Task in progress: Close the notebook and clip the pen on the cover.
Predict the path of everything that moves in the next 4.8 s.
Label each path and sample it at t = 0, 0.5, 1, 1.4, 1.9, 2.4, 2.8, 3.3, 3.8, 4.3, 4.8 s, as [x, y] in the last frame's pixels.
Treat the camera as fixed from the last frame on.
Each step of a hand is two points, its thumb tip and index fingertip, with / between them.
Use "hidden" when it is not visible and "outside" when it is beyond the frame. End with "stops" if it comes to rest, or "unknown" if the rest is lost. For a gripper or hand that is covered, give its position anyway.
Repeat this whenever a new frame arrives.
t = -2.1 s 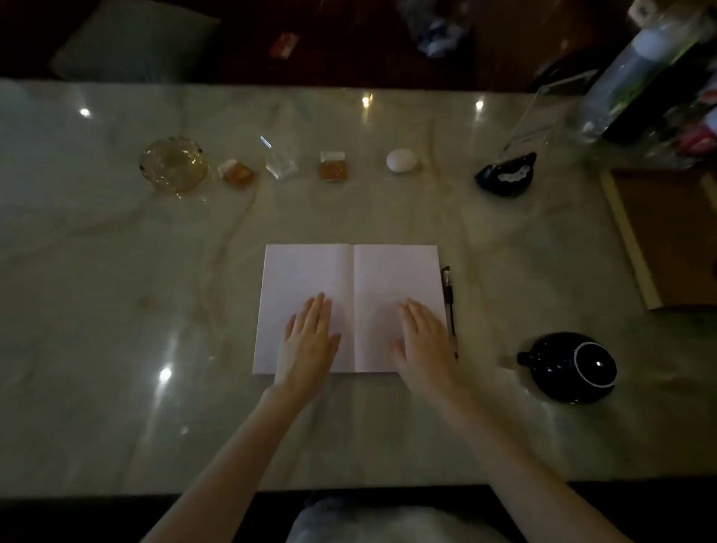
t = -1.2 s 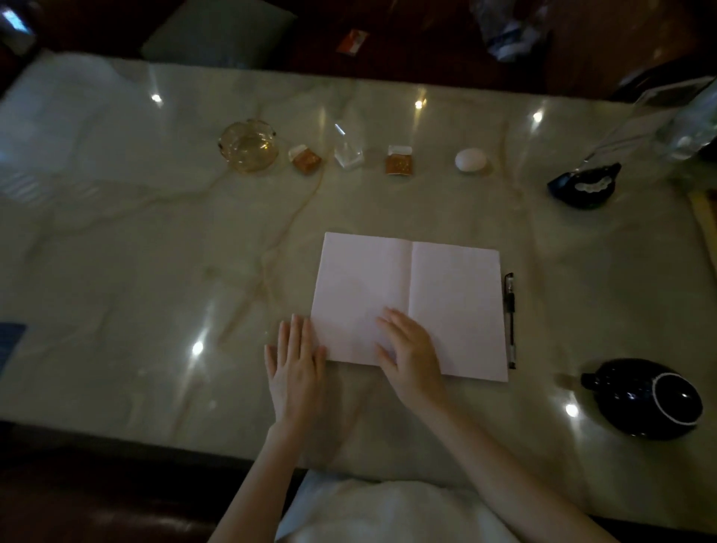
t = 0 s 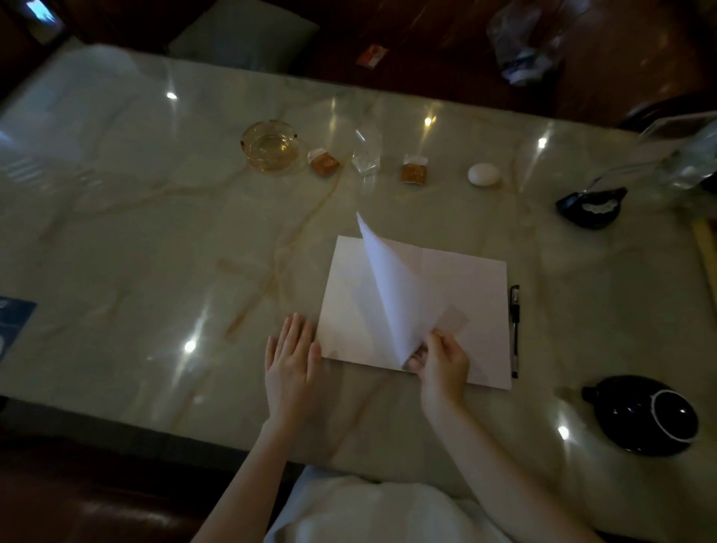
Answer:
red and white notebook: [414, 313] [420, 305] [467, 314] [476, 305] [468, 313] [472, 312] [473, 310] [467, 315] stops
black pen: [515, 329] [515, 329] [515, 329] [515, 329] [515, 329] [518, 331] [523, 315] [511, 256] [493, 217] [469, 219] [460, 237]
left hand: [312, 342]/[306, 318] [329, 336]/[323, 325] [420, 315]/[421, 297] [514, 377]/[507, 323] [490, 382]/[488, 336] [495, 376]/[496, 333] [491, 324]/[491, 324] [450, 271]/[445, 237] [453, 278]/[450, 245] [454, 278]/[455, 244] [453, 277]/[449, 246]
right hand: [423, 336]/[422, 340] [484, 357]/[486, 348] [501, 373]/[503, 377] [507, 379]/[508, 380] [529, 376]/[521, 370] [523, 308]/[533, 298] [524, 292]/[534, 262] [523, 237]/[545, 213] [503, 202]/[525, 183] [466, 213]/[476, 187] [460, 227]/[465, 210]

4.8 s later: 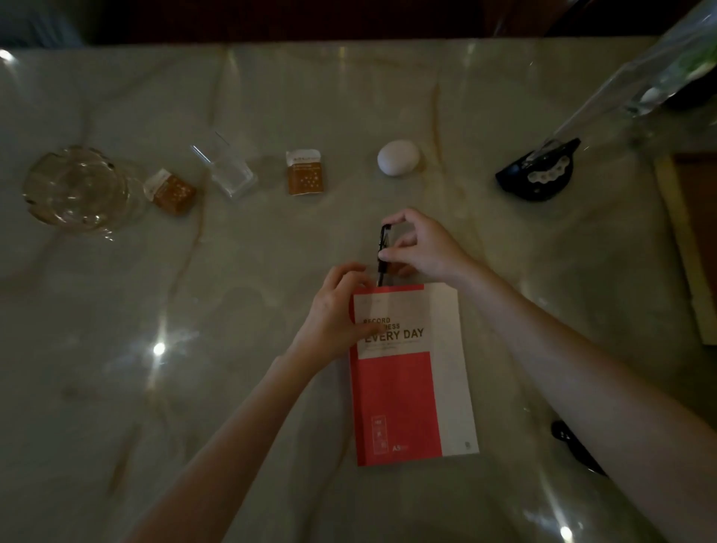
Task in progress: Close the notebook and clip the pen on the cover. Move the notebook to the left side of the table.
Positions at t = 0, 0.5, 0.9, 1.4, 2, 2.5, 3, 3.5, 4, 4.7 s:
red and white notebook: [412, 371] [414, 374] [414, 374] [419, 379] [418, 380] [419, 380] [421, 385] [339, 395] [35, 444] outside
black pen: [383, 263] [371, 272] [370, 274] [370, 276] [371, 280] [371, 280] [376, 279] [288, 250] [67, 247] outside
left hand: [384, 327]/[372, 283] [386, 329]/[367, 283] [386, 327]/[364, 282] [387, 329]/[364, 281] [374, 370]/[344, 324] [386, 409]/[352, 381] [395, 408]/[369, 375] [303, 411]/[294, 372] [37, 434]/[59, 379] outside
right hand: [379, 255]/[382, 227] [366, 272]/[365, 248] [367, 277]/[367, 261] [366, 281]/[360, 261] [469, 360]/[466, 338] [464, 410]/[476, 363] [468, 409]/[476, 363] [405, 385]/[401, 373] [178, 414]/[167, 407] outside

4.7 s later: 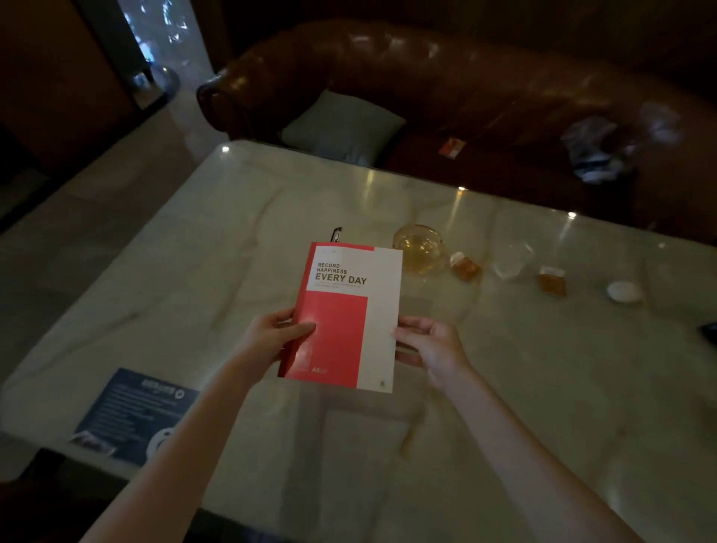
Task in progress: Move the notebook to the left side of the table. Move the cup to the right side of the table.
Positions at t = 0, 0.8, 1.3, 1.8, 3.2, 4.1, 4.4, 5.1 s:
red and white notebook: [344, 315] [98, 256] [101, 261] [97, 256] [187, 287] hidden hidden hidden
black pen: [336, 234] [153, 213] [160, 225] [167, 225] [167, 225] hidden hidden hidden
left hand: [314, 328]/[315, 314] [101, 278]/[101, 267] [108, 285]/[102, 275] [116, 288]/[120, 269] [461, 310]/[460, 286] [652, 421]/[653, 374] outside outside
right hand: [390, 334]/[394, 325] [169, 288]/[178, 283] [164, 294]/[169, 290] [152, 307]/[153, 295] [517, 329]/[519, 319] outside outside outside

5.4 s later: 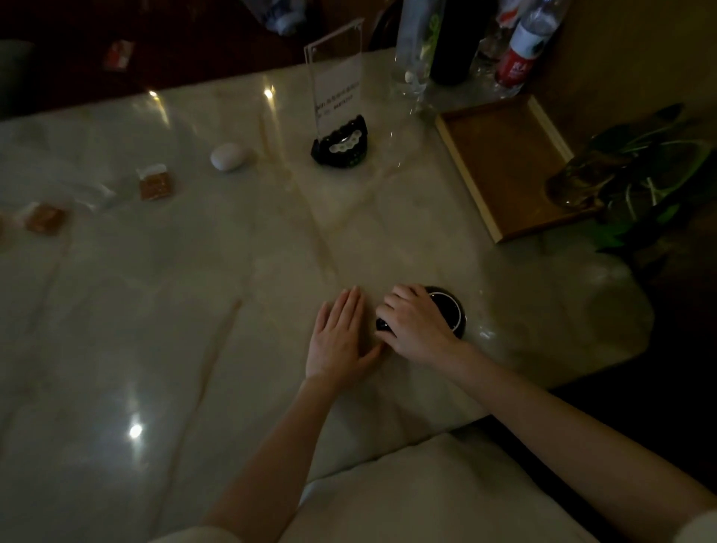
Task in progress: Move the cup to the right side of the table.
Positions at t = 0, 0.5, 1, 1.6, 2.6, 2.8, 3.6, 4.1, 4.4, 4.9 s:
black cup with white inside: [435, 315] [441, 304] [441, 283] [453, 284] [463, 287] [488, 283] [526, 261] stops
left hand: [382, 340]/[359, 300] [383, 343]/[357, 300] [386, 341]/[360, 293] [384, 341]/[359, 293] [425, 335]/[395, 285] [453, 312]/[425, 260] [475, 297]/[447, 254] stops
right hand: [384, 352]/[393, 332] [410, 278]/[421, 273] [485, 273]/[483, 289] [498, 312]/[497, 317] [509, 313]/[511, 318] [534, 304]/[533, 306] [578, 266]/[568, 268] [573, 239]/[566, 243] [572, 234]/[559, 241] [571, 260]/[565, 266]

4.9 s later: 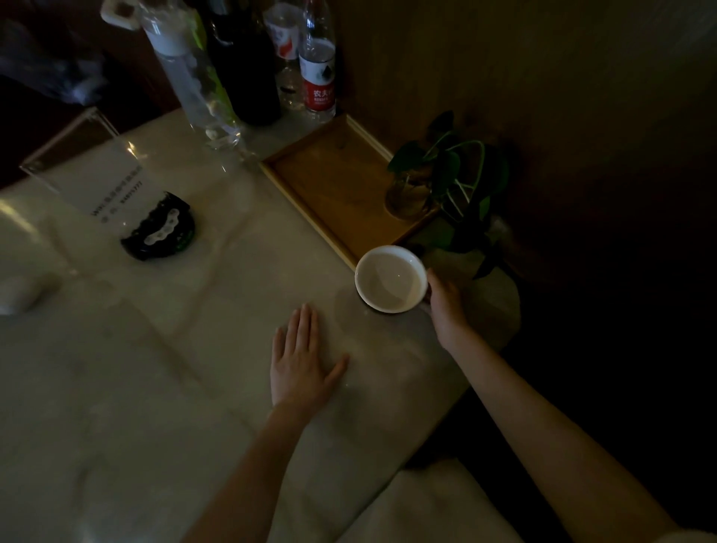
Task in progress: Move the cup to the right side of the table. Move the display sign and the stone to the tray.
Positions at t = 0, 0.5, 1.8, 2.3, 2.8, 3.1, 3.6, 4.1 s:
clear display sign with black base: [125, 198] [125, 198] [137, 201] [141, 201] [131, 200] [177, 174] [289, 92] [339, 107]
white oval stone: [16, 296] [16, 296] [16, 296] [35, 284] [41, 276] [70, 261] [216, 184] [286, 165]
left hand: [348, 349]/[311, 312] [318, 356]/[307, 316] [42, 296]/outside [52, 298]/[23, 277] [66, 292]/[30, 266] [96, 278]/[60, 247] [232, 198]/[208, 171] [293, 177]/[280, 153]
right hand: [427, 272]/[429, 274] [369, 345]/[362, 339] [114, 262]/[175, 187] [117, 255]/[160, 201] [117, 260]/[131, 209] [136, 249]/[192, 179] [261, 159]/[305, 91] [304, 155]/[357, 116]

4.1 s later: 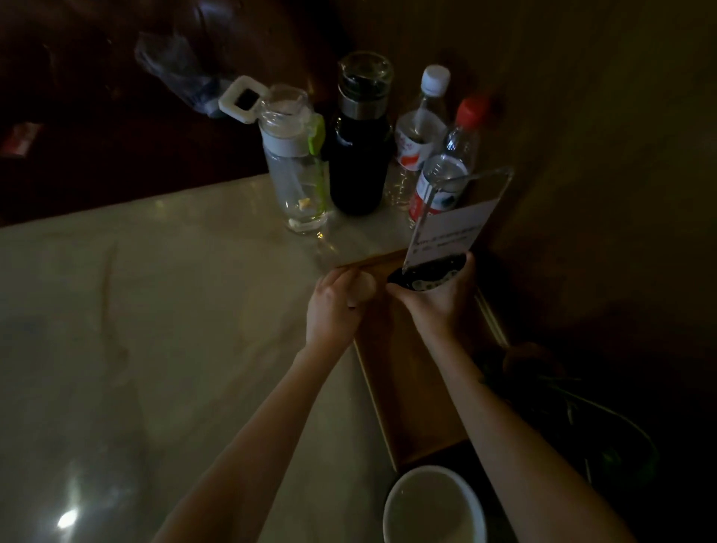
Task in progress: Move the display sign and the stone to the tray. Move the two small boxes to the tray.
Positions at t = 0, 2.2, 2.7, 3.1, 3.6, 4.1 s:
white oval stone: [358, 288] hidden hidden hidden hidden [343, 301]
left hand: [361, 304]/[357, 270] [394, 276]/[390, 249] [392, 270]/[391, 248] [393, 267]/[391, 248] [375, 280]/[381, 264] [204, 341]/[198, 300]

